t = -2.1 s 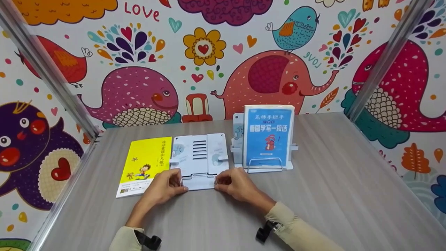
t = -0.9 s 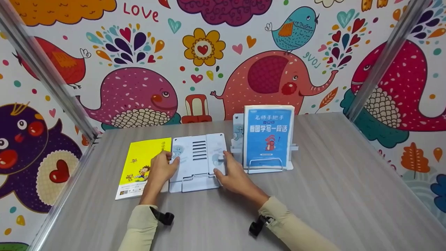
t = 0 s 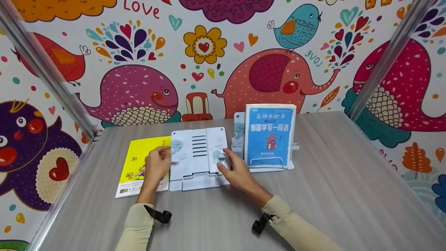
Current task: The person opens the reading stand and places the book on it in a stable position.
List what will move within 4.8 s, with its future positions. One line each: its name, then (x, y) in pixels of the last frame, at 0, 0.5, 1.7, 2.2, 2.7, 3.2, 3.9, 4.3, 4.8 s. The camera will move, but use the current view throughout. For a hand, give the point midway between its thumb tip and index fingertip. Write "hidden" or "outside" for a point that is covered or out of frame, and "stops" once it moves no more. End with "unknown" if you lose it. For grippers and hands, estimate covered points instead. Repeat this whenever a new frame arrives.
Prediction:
left hand: (169, 153) (166, 151) (164, 148) (163, 151) (162, 153) (162, 156) (162, 166) stops
right hand: (220, 159) (219, 160) (228, 154) (229, 154) (229, 155) (228, 158) (229, 165) stops

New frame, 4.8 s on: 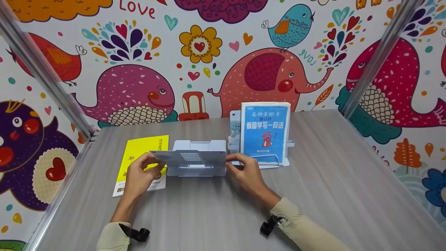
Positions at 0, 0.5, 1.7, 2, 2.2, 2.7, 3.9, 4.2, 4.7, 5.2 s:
pale blue folding reading stand: (192, 158) (186, 157) (177, 158) (177, 158) (179, 158) (179, 159) (187, 161) (190, 161) (198, 159) (201, 159)
left hand: (163, 164) (158, 156) (160, 145) (162, 140) (165, 139) (157, 134) (184, 143) (190, 142) (208, 142) (212, 143)
right hand: (224, 165) (217, 170) (196, 188) (192, 193) (193, 190) (210, 177) stops

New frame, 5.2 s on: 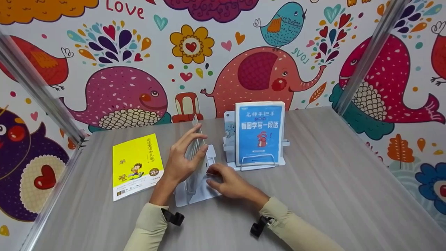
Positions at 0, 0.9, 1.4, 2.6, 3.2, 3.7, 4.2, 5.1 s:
pale blue folding reading stand: (196, 162) (195, 159) (195, 159) (194, 160) (191, 159) (188, 159) (188, 155) (190, 151)
left hand: (207, 145) (191, 138) (188, 141) (178, 149) (170, 151) (163, 154) (162, 158) (163, 161)
right hand: (205, 180) (194, 192) (193, 193) (201, 187) (207, 182) (207, 179) (215, 168) (220, 156)

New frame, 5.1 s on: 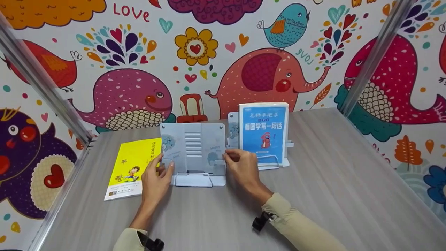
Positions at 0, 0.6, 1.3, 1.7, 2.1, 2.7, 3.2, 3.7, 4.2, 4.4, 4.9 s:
pale blue folding reading stand: (194, 151) (191, 148) (191, 145) (193, 145) (196, 140) stops
yellow book: (135, 167) (135, 167) (135, 167) (135, 167) (135, 167) (138, 165) (140, 166) (137, 163) (129, 155) (126, 151) (148, 134)
left hand: (168, 161) (166, 159) (166, 157) (163, 156) (132, 161) (122, 172) (123, 173) (112, 168) (106, 166) (105, 164) (124, 148)
right hand: (223, 156) (218, 157) (216, 157) (216, 159) (189, 172) (154, 189) (149, 188) (150, 186) (154, 181) (158, 179) (182, 162)

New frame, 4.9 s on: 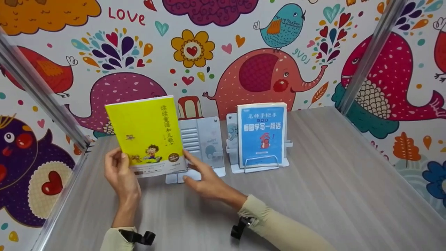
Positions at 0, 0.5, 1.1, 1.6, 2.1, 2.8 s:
yellow book: (147, 138) (172, 125) (190, 123) (185, 130) (185, 136) (187, 142)
left hand: (123, 153) (148, 139) (164, 138) (162, 143) (163, 149) (165, 155)
right hand: (182, 165) (204, 151) (216, 145) (214, 151) (213, 153) (212, 154)

